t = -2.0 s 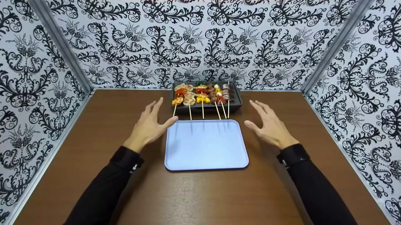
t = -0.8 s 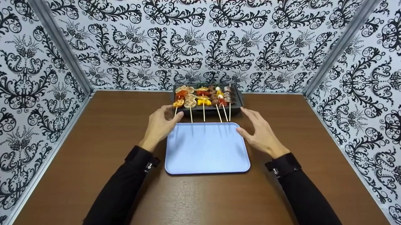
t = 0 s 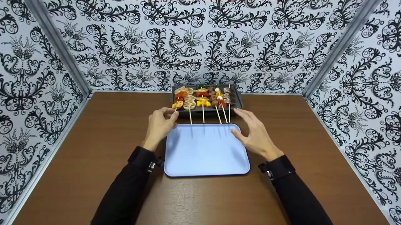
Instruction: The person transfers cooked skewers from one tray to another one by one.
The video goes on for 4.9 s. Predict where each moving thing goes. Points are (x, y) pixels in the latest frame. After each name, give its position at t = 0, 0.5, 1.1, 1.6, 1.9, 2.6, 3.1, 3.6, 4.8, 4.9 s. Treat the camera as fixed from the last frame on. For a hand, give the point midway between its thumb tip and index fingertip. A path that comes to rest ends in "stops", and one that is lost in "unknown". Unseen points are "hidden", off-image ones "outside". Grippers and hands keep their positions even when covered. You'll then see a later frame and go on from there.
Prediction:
skewer with lotus root, red and orange slices: (179, 102) (179, 102) (179, 102) (178, 102) (180, 101) (180, 100) (187, 102) (202, 110) (226, 143) (226, 144)
left hand: (178, 113) (178, 115) (179, 115) (178, 116) (180, 116) (180, 117) (186, 121) (199, 131) (217, 165) (217, 166)
right hand: (235, 121) (234, 122) (238, 122) (240, 126) (241, 130) (243, 135) (242, 138) (242, 141) stops

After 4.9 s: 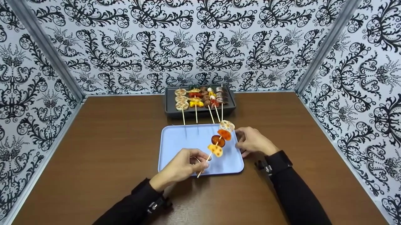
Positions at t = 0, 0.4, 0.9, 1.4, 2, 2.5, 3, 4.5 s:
skewer with lotus root, red and orange slices: (218, 142) (219, 146) (217, 146) (217, 143) (221, 143) (225, 143) (229, 145) (229, 145)
left hand: (211, 165) (212, 168) (212, 167) (215, 164) (223, 163) (230, 163) (235, 166) (229, 162)

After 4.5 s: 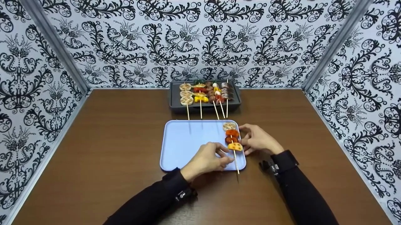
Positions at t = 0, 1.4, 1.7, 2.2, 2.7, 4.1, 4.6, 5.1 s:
left hand: (233, 158) (207, 121) (202, 117) (195, 114) (191, 112) (189, 113) (190, 115) (192, 121)

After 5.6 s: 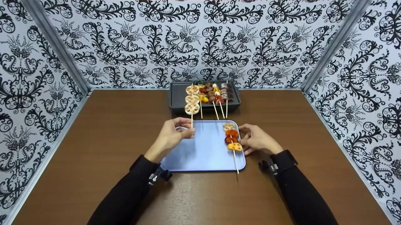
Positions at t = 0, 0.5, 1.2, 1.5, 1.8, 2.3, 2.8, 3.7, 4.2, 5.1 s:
lotus root skewer: (192, 105) (196, 111) (202, 121) (204, 125) (206, 128) (210, 133) (214, 139) (217, 140) (217, 142) (218, 144)
left hand: (195, 128) (198, 135) (203, 147) (206, 151) (208, 155) (211, 159) (215, 163) (221, 164) (222, 166) (216, 156)

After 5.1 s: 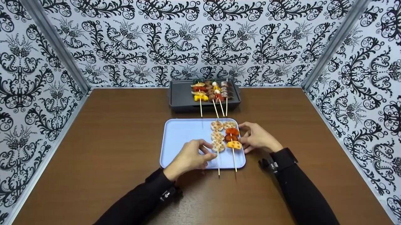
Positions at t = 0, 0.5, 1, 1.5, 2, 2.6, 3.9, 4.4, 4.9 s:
left hand: (215, 154) (207, 138) (203, 124) (201, 112) (201, 107) (202, 107) (201, 110) stops

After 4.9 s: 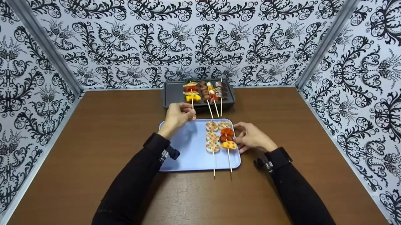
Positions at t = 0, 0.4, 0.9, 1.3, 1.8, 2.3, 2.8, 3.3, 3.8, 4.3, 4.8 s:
skewer with green, red and yellow peppers: (192, 94) (192, 94) (190, 95) (191, 96) (191, 98) (190, 105) (190, 112) (189, 119) (190, 126) (193, 132) (195, 136)
left hand: (195, 112) (194, 112) (193, 113) (193, 116) (193, 119) (193, 126) (192, 135) (191, 142) (192, 150) (193, 155) (196, 159)

